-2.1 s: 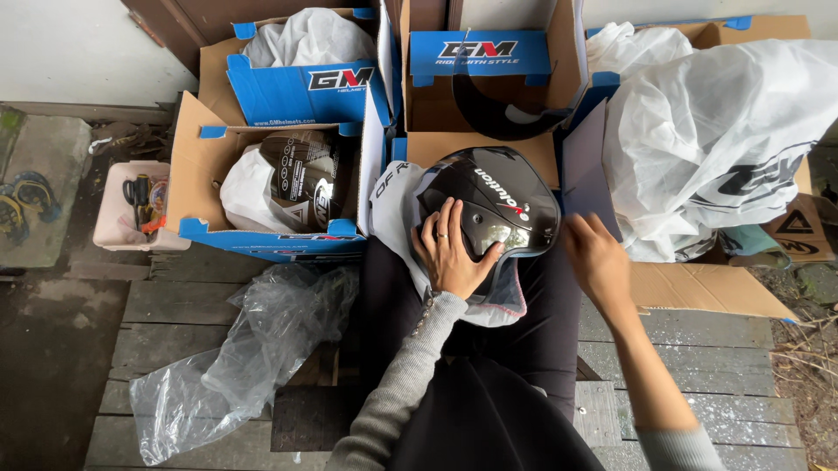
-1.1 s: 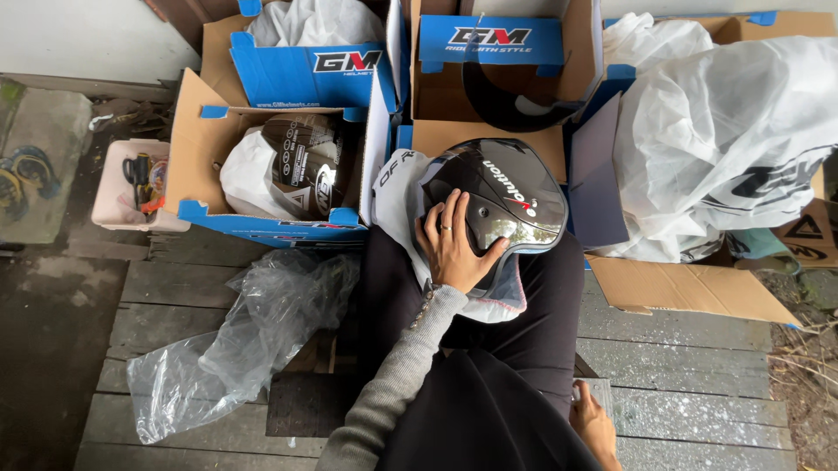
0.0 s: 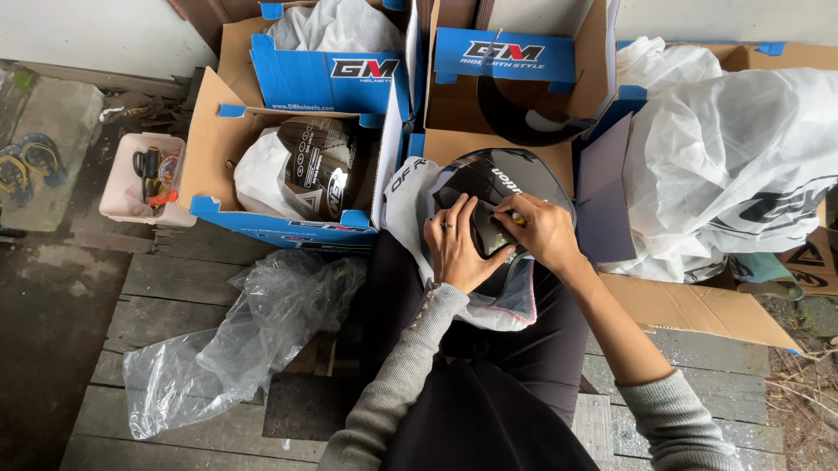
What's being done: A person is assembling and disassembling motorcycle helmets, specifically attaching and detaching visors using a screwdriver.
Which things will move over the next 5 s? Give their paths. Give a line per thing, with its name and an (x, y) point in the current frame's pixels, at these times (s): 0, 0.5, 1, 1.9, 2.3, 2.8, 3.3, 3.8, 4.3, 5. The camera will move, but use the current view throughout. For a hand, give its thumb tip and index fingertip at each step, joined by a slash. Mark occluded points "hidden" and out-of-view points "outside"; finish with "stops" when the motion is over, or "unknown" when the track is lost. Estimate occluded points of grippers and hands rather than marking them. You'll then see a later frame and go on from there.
yellow-handled screwdriver: (519, 218) (531, 216) (527, 223) (524, 222) (521, 221) (522, 215) (550, 239) (547, 238) (537, 230) (542, 206)
left hand: (516, 256)/(479, 201) (519, 244)/(484, 202) (516, 245)/(486, 206) (514, 266)/(479, 203) (516, 262)/(478, 203) (513, 264)/(477, 203) (513, 262)/(474, 204) (512, 262)/(480, 207) (512, 260)/(493, 210) (510, 259)/(496, 210)
right hand: (500, 224)/(504, 217) (506, 224)/(510, 216) (500, 231)/(501, 226) (502, 234)/(501, 223) (501, 234)/(499, 224) (501, 228)/(502, 221) (514, 215)/(513, 213) (500, 230)/(501, 224) (502, 223)/(503, 217) (604, 174)/(574, 195)

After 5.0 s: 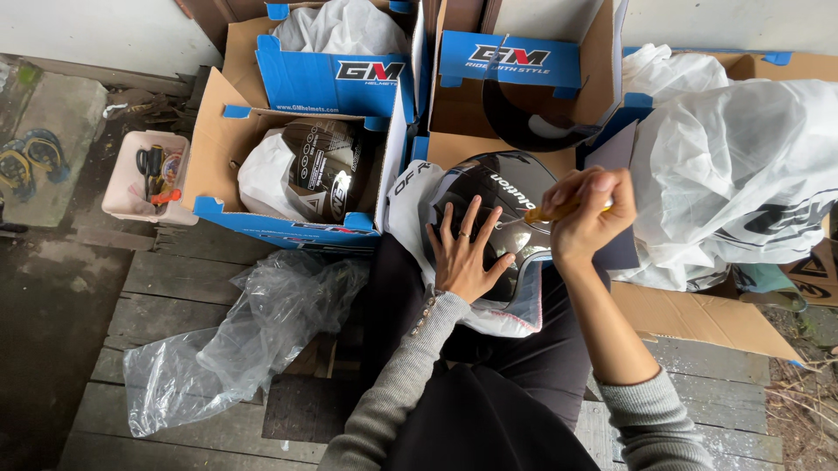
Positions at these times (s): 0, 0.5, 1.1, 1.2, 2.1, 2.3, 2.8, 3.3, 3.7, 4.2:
yellow-handled screwdriver: (550, 213) (550, 213) (549, 219) (547, 219) (520, 209) (518, 197) (521, 191) (525, 179) (521, 197) (528, 191)
left hand: (514, 264)/(502, 215) (514, 262)/(504, 216) (514, 262)/(504, 215) (514, 262)/(500, 213) (516, 258)/(489, 205) stops
right hand: (614, 183)/(582, 202) (600, 188)/(573, 209) (599, 202)/(573, 217) (593, 207)/(574, 210) (529, 215)/(532, 210) (519, 175)/(557, 177) (525, 173)/(556, 165) (536, 191)/(532, 172) (513, 185)/(541, 173) (528, 176)/(556, 163)

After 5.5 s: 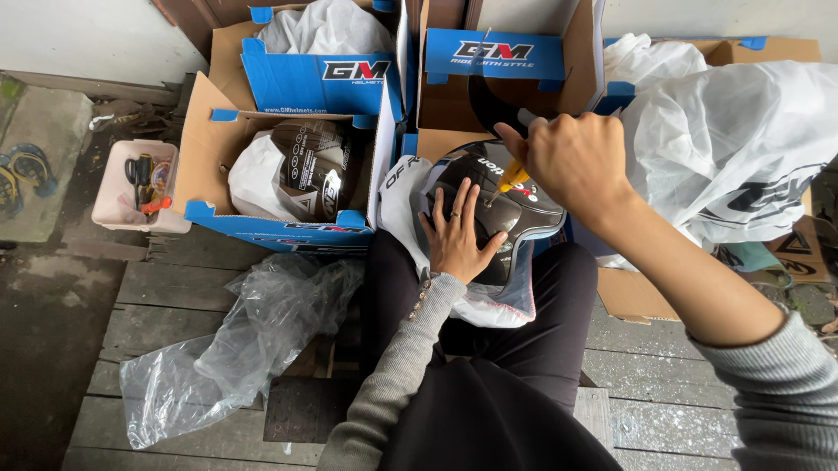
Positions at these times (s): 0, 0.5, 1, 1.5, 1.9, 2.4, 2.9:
yellow-handled screwdriver: (513, 177) (514, 177) (518, 179) (520, 168) (509, 177) (511, 186) (620, 124)
right hand: (507, 148)/(556, 161) (512, 159)/(543, 148) (511, 168)/(528, 156) (522, 174)/(518, 154) (518, 173)/(531, 159) (509, 178)/(551, 174) (607, 161)/(643, 161)

